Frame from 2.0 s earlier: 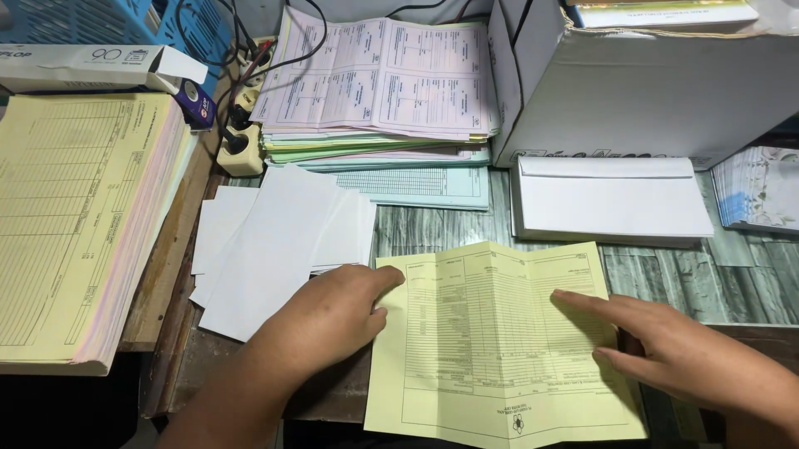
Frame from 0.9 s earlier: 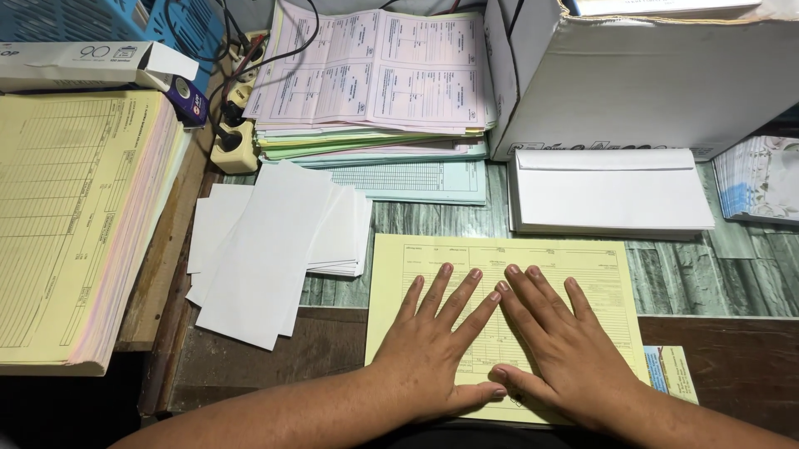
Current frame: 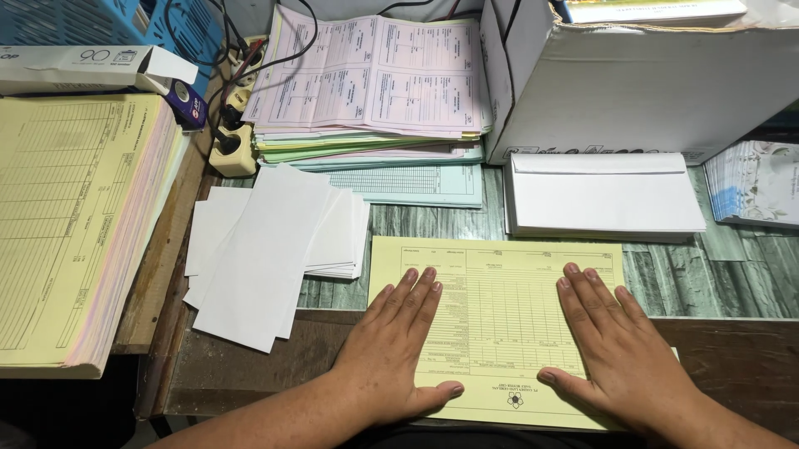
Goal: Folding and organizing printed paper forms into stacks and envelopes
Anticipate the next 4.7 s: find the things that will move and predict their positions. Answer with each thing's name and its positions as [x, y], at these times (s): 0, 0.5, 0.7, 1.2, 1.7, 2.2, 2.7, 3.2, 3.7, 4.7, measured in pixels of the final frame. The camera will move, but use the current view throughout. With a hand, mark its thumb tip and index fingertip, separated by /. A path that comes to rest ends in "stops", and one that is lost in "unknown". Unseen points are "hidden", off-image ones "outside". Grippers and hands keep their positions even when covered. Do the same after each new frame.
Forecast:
yellow printed form: [499, 329] [502, 329] [502, 327] [499, 327] [500, 330] [492, 339] [521, 289] [434, 128] [375, 107] [367, 75]
white envelope: [260, 258] [260, 258] [260, 258] [260, 258] [260, 258] [260, 258] [260, 258] [260, 258] [260, 258] [233, 254]
left hand: [459, 387]/[439, 283] [525, 375]/[512, 266] [507, 368]/[504, 265] [453, 379]/[440, 271] [439, 413]/[433, 284] [444, 440]/[447, 322] [409, 373]/[431, 356] [194, 132]/[231, 98] [274, 183]/[256, 147] [308, 241]/[270, 184]
right hand: [541, 374]/[561, 280] [501, 325]/[502, 253] [494, 342]/[502, 262] [535, 355]/[546, 271] [558, 376]/[571, 297] outside/[534, 357] [661, 318]/[612, 274] [614, 79]/[562, 45] [470, 143]/[436, 123] [430, 252]/[385, 221]

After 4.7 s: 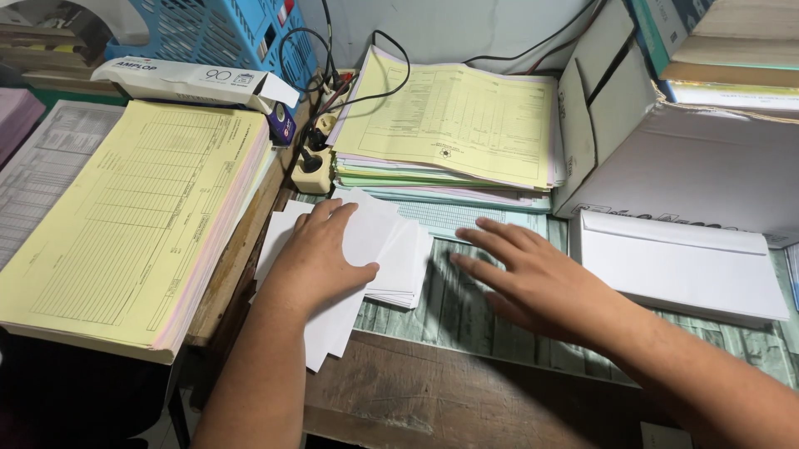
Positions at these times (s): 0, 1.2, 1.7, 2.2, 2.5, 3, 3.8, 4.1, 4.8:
white envelope: [330, 274] [524, 282] [522, 303] [536, 304] [538, 305] [539, 303] [511, 282] [490, 296] [501, 352]
pink printed form: hidden hidden hidden hidden hidden hidden [572, 287] [624, 252] outside
left hand: [379, 268]/[349, 208] [472, 240]/[477, 234] [531, 319]/[491, 221] [537, 337]/[487, 216] [547, 332]/[485, 206] [549, 338]/[495, 206] [535, 319]/[472, 198] [495, 281]/[460, 204] outside/[541, 360]
right hand: [494, 296]/[455, 260] [567, 286]/[556, 270] [542, 306]/[533, 279] [563, 301]/[555, 290] [562, 303]/[553, 290] [543, 306]/[535, 295] [608, 284]/[609, 290] [659, 265]/[669, 248] outside

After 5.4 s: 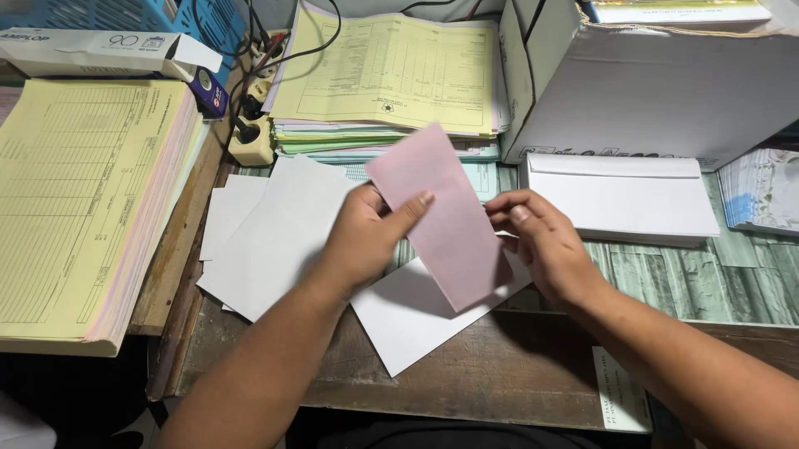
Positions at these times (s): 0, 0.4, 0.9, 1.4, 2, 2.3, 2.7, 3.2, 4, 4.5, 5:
white envelope: [431, 306] [439, 306] [486, 343] [503, 342] [525, 349] [612, 239] [629, 223] [601, 195] [621, 197] stops
pink printed form: [439, 215] [374, 173] [410, 198] [412, 201] [411, 201] [410, 200] [412, 202] [417, 206] [466, 228] [454, 245] [463, 297]
left hand: [430, 197]/[432, 196] [367, 149]/[367, 143] [403, 178]/[408, 167] [404, 181]/[411, 172] [400, 179]/[404, 173] [400, 178]/[405, 172] [402, 180]/[403, 173] [405, 182]/[408, 178] [468, 233]/[460, 205] [462, 223]/[442, 190] [464, 246]/[443, 193]
right hand: [517, 207]/[491, 202] [456, 330]/[455, 237] [506, 377]/[518, 293] [513, 375]/[530, 295] [591, 289]/[561, 283] [675, 199]/[637, 203] [652, 209]/[603, 154] [606, 193]/[600, 170] [501, 270]/[491, 224] [491, 261]/[492, 225] [501, 244]/[505, 227]

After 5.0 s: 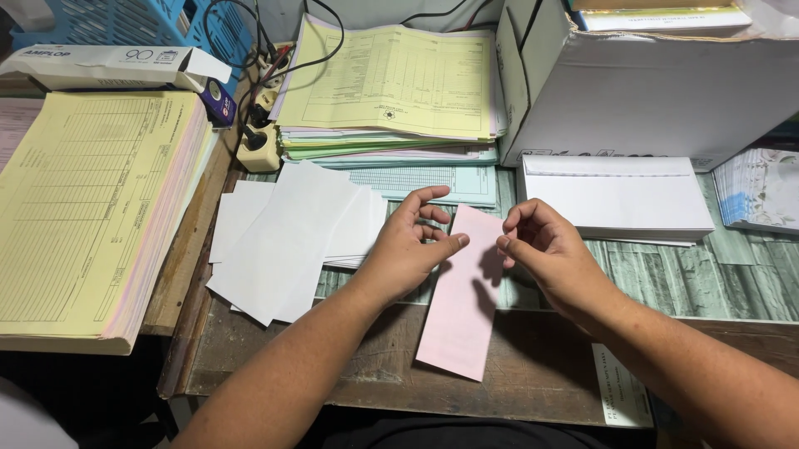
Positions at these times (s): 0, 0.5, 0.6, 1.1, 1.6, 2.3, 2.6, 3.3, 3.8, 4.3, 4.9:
pink printed form: [464, 293] [502, 292] [502, 291] [483, 302] [483, 306] [479, 309] [474, 310] [470, 306] [458, 311] [465, 304] [476, 234]
left hand: [465, 243]/[443, 193] [515, 324]/[523, 270] [508, 312]/[532, 289] [482, 325]/[509, 284] [473, 339]/[503, 280] [471, 338]/[485, 287] [469, 337]/[488, 283] [463, 319]/[479, 285] [452, 321]/[460, 283] [458, 293]/[472, 262] [470, 223]/[398, 176]
right hand: [500, 242]/[504, 225] [542, 213]/[548, 198] [548, 205]/[555, 197] [533, 221]/[527, 208] [530, 226]/[524, 217] [509, 245]/[503, 236] [500, 271]/[494, 259] [500, 278]/[499, 268] [496, 282]/[496, 271] [503, 283]/[504, 279] [501, 284]/[512, 272]

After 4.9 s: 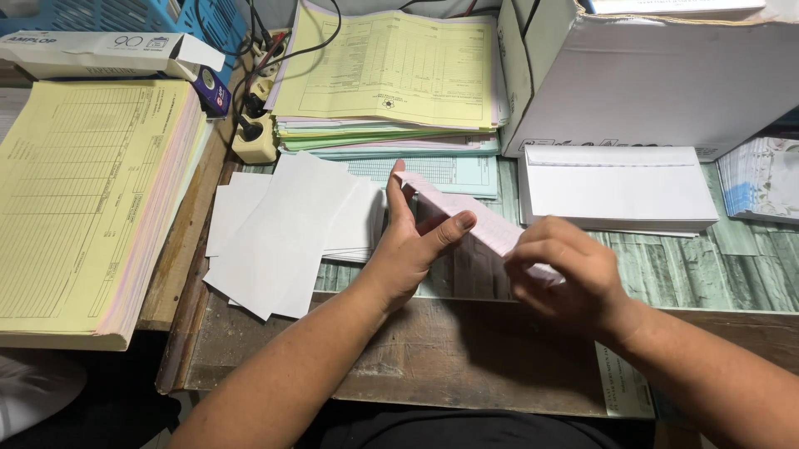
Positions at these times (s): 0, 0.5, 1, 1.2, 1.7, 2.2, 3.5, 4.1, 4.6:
pink printed form: [477, 224] [440, 255] [485, 254] [515, 224] [565, 202] [548, 265] [502, 315] [506, 325] [506, 326]
left hand: [471, 213]/[397, 166] [437, 210]/[425, 171] [456, 237]/[459, 206] [448, 225]/[454, 222] [462, 238]/[457, 213] [388, 259]/[393, 187] [496, 372]/[509, 297] [487, 385]/[507, 302] [457, 384]/[442, 260]
right hand: [502, 275]/[513, 263] [503, 256]/[493, 240] [513, 225]/[519, 202] [578, 186]/[577, 164] [651, 142]/[643, 123] [686, 225]/[679, 209] [509, 365]/[504, 279] [524, 387]/[527, 288] [549, 365]/[563, 265]

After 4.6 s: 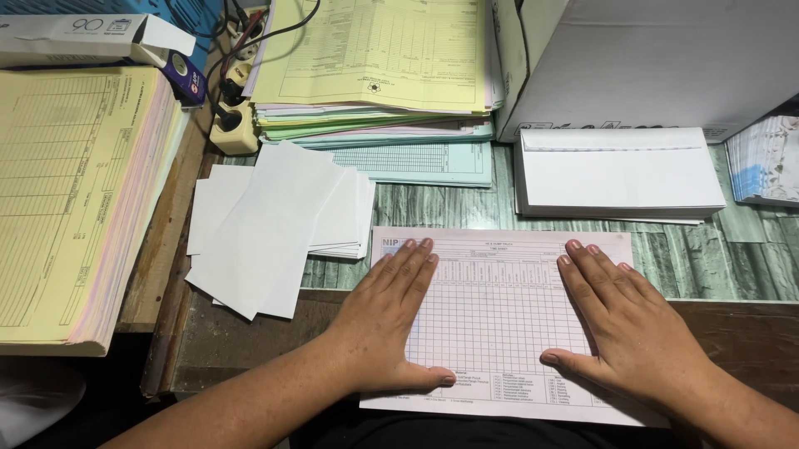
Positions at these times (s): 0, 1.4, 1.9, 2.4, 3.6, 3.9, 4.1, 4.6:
pink printed form: [502, 322] [498, 314] [524, 261] [367, 12] [360, 49] [363, 45] stops
left hand: [451, 381]/[435, 255] [465, 408]/[437, 274] [390, 332]/[444, 294] [219, 137]/[277, 91] [334, 153]/[306, 89] [328, 158]/[317, 112] [313, 168]/[310, 127] [316, 217]/[298, 143]
right hand: [546, 360]/[562, 257] [571, 422]/[543, 333] [661, 233]/[621, 195] [544, 50]/[546, 40] [440, 131]/[409, 76] [425, 121]/[399, 94] [417, 112]/[403, 88] [426, 228]/[403, 191]

